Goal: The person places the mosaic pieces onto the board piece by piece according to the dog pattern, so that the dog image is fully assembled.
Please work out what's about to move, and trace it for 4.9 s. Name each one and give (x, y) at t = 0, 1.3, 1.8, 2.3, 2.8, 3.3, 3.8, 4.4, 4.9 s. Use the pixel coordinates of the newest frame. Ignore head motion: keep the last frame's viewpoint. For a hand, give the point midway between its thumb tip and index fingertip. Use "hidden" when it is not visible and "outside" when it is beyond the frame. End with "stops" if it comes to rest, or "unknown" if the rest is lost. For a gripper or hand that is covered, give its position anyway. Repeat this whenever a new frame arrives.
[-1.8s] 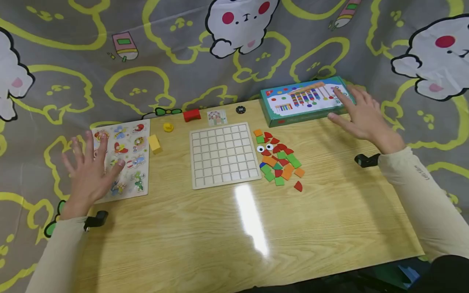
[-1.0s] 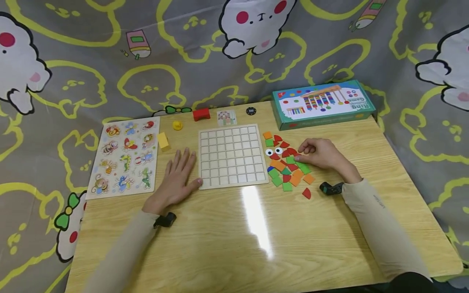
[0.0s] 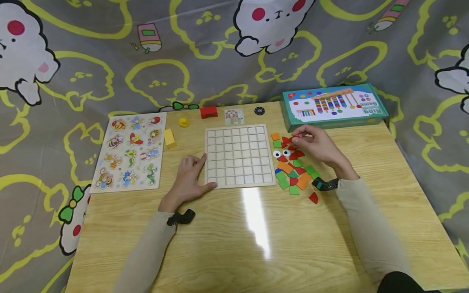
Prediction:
red quarter-circle tile: (295, 140) (219, 133) stops
orange square tile: (276, 137) (276, 137) (276, 137) (276, 137) (270, 135) (233, 128) (229, 133) stops
right hand: (299, 139) (227, 133) (244, 128) (282, 135) (275, 132) (241, 128) (236, 132) (292, 138) (290, 140)

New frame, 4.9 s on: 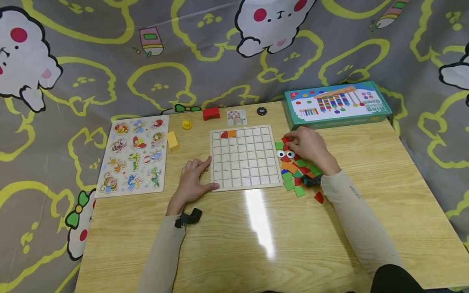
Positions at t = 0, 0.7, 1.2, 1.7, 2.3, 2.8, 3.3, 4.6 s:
red quarter-circle tile: (285, 140) (275, 126) (240, 131) stops
red quarter-circle tile: (294, 147) (294, 147) (294, 147) (294, 147) (294, 147) (295, 147) (296, 147) (222, 139)
right hand: (293, 140) (281, 127) (247, 129) (247, 132) (246, 133) (270, 135) (301, 147) (227, 136)

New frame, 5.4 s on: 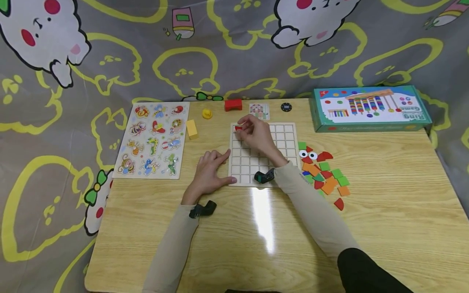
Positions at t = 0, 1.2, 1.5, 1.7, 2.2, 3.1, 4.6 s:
green square tile: (302, 146) (302, 146) (302, 146) (303, 146) (304, 146) (239, 140) (237, 144)
right hand: (245, 128) (245, 135) (248, 135) (277, 136) (312, 146) (246, 141) (336, 154)

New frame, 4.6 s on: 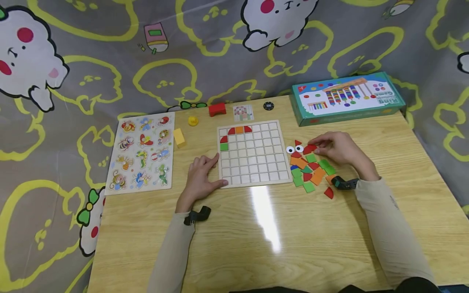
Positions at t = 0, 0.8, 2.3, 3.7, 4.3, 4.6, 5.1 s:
red quarter-circle tile: (311, 147) (315, 145) (224, 153) stops
white eye tile: (290, 150) (290, 150) (290, 150) (281, 139) (233, 138) stops
right hand: (319, 146) (318, 146) (230, 153) (286, 139) (241, 136) (236, 136) (237, 138)

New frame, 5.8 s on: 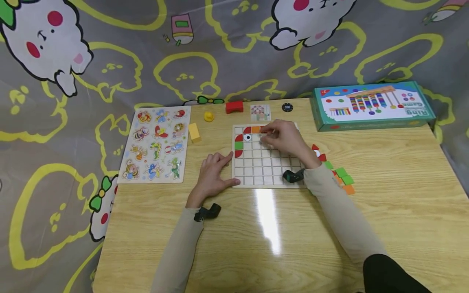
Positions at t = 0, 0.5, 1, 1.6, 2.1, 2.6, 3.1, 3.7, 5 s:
white eye tile: (317, 152) (317, 153) (316, 153) (290, 133) (268, 135) stops
right hand: (268, 136) (324, 153) (324, 153) (297, 134) (274, 135) (273, 138) (272, 137) (292, 134) (319, 150)

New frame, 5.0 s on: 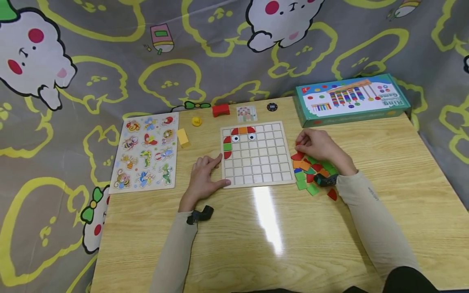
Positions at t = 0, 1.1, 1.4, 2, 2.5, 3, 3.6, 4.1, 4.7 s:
small red triangle tile: (298, 144) (292, 149) (292, 147) (291, 147) (292, 151) (294, 151) (296, 151) (293, 149) (281, 137)
right hand: (304, 145) (299, 148) (298, 146) (297, 148) (298, 151) (306, 149) (304, 151) (300, 149) (290, 138)

